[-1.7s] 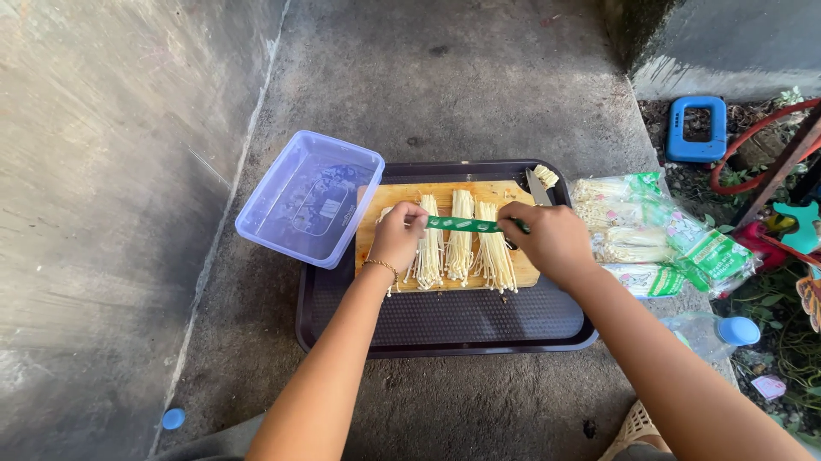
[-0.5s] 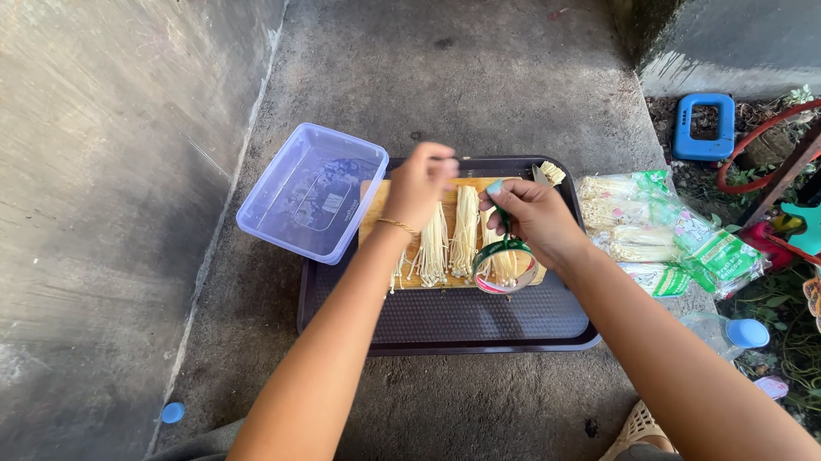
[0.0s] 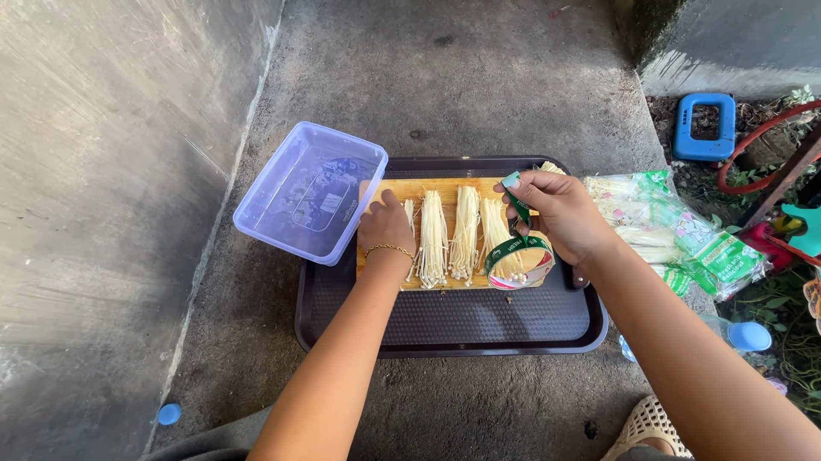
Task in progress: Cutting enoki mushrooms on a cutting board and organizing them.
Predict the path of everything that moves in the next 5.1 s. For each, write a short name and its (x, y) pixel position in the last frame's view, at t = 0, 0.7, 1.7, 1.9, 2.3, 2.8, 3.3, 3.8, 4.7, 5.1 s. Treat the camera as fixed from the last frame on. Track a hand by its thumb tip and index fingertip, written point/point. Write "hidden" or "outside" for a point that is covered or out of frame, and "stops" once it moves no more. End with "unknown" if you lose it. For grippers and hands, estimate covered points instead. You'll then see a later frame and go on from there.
green printed tape roll: (520, 261) (524, 262) (514, 314) (515, 311) (501, 297) (475, 269) (470, 284) (469, 281) (462, 281) (459, 269)
bunch of enoki mushrooms: (403, 236) (392, 233) (436, 213) (426, 211) (446, 225) (432, 228) (442, 223) (444, 235) (442, 238) (428, 237)
left hand: (396, 218)/(382, 199) (396, 221)/(383, 210) (437, 174)/(439, 160) (433, 173)/(442, 164) (460, 174)/(464, 155) (459, 170)/(468, 161) (462, 182)/(456, 163) (468, 185)/(487, 171) (469, 183)/(467, 174) (454, 173)/(455, 173)
right hand: (515, 182)/(502, 193) (523, 187)/(511, 198) (512, 278)/(501, 295) (522, 260)/(509, 275) (539, 229)/(517, 251) (487, 186)/(465, 185) (477, 199)/(474, 199) (477, 191)/(476, 193) (468, 221)/(475, 212) (473, 216)/(462, 212)

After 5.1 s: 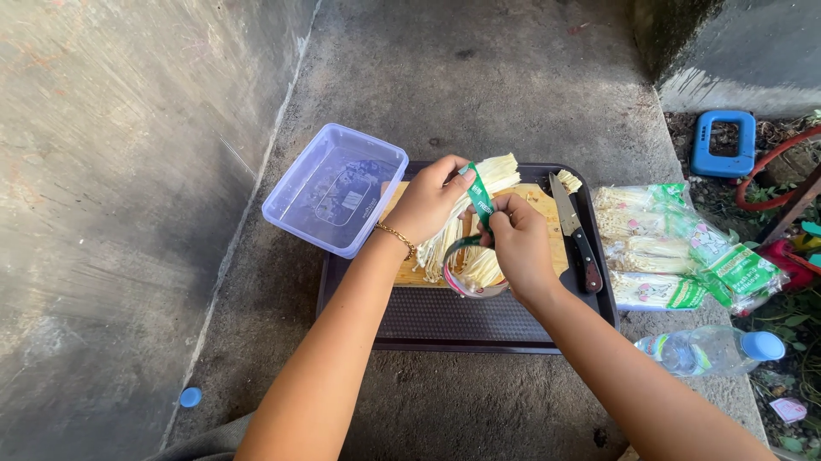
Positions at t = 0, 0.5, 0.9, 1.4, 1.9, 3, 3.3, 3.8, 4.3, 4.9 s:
green printed tape roll: (476, 266) (493, 265) (496, 266) (493, 260) (491, 257) (494, 270) (494, 268) (470, 252) (481, 244) (478, 219)
bunch of enoki mushrooms: (464, 209) (463, 209) (464, 211) (468, 211) (473, 214) (478, 214) (475, 213) (460, 201) (444, 194) (452, 178)
left hand: (475, 174)/(476, 174) (462, 172)/(475, 181) (461, 180)/(474, 192) (468, 183)/(451, 186) (474, 184)/(474, 189) (494, 203)/(479, 198) (490, 205)/(477, 199) (470, 186)/(472, 196) (447, 163)/(462, 175) (462, 163)/(456, 162)
right hand: (492, 216)/(481, 212) (489, 212)/(484, 210) (485, 210)/(483, 209) (488, 209)/(486, 206) (493, 207)/(486, 204) (493, 224)/(496, 220) (493, 224)/(503, 213) (465, 248)/(480, 217) (499, 226)/(477, 233) (473, 233)/(493, 194)

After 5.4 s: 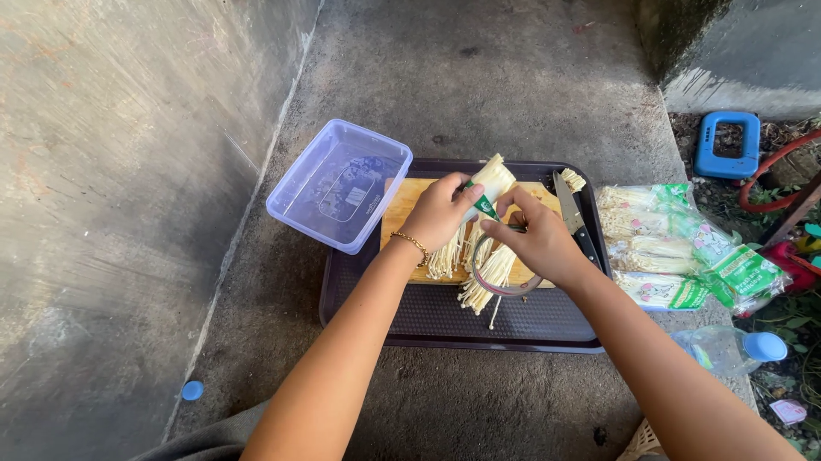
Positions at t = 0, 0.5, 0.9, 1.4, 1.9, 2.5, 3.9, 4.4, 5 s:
green printed tape roll: (507, 261) (507, 254) (505, 248) (505, 255) (504, 260) (503, 255) (502, 250) (502, 219) (498, 232)
bunch of enoki mushrooms: (472, 202) (472, 206) (485, 209) (484, 214) (482, 216) (489, 218) (464, 209) (480, 211) (471, 225)
left hand: (482, 188)/(477, 188) (481, 182)/(473, 181) (492, 186)/(485, 189) (489, 186)/(490, 196) (488, 186)/(492, 199) (500, 198)/(491, 204) (463, 179)/(471, 191) (486, 182)/(487, 185) (482, 191)/(480, 197)
right hand: (484, 230)/(505, 217) (498, 214)/(493, 213) (508, 208)/(504, 209) (507, 212)/(505, 212) (504, 216)/(496, 211) (509, 215)/(504, 216) (498, 225)/(496, 221) (493, 218)/(493, 207) (494, 224)/(492, 229)

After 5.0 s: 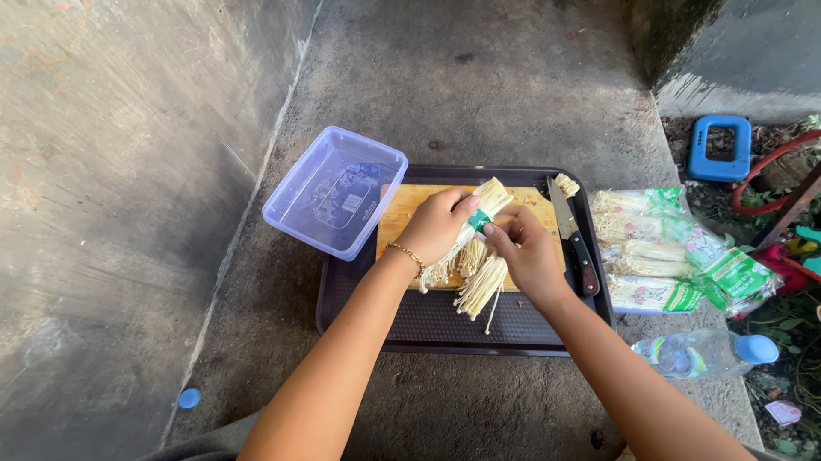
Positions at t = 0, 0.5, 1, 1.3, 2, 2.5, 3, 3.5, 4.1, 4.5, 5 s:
green printed tape roll: (493, 237) (494, 248) (494, 244) (494, 250) (502, 241) (491, 218) (480, 231) (477, 234) (482, 227) (475, 230) (457, 237)
bunch of enoki mushrooms: (466, 230) (469, 234) (464, 245) (464, 238) (428, 231) (423, 219) (436, 232) (436, 237) (440, 236) (409, 209) (398, 211)
kitchen knife with dark handle: (572, 233) (572, 233) (572, 233) (572, 233) (570, 237) (591, 210) (504, 220) (496, 231) (499, 225) (500, 228) (483, 239)
left hand: (476, 197)/(475, 202) (496, 205)/(472, 226) (485, 203)/(471, 228) (496, 217)/(480, 225) (448, 217)/(445, 223) (440, 208)/(430, 201) (456, 215)/(451, 214) (461, 213)/(455, 215) (465, 214)/(463, 214) (426, 193)/(430, 193) (418, 198)/(424, 197)
right hand: (488, 229)/(487, 234) (499, 225)/(496, 216) (492, 227)/(498, 194) (499, 224)/(511, 184) (565, 257)/(588, 245) (574, 224)/(582, 220) (483, 238)/(501, 230) (480, 244)/(493, 239) (486, 242)/(500, 239) (497, 245)/(499, 213) (486, 255)/(472, 221)

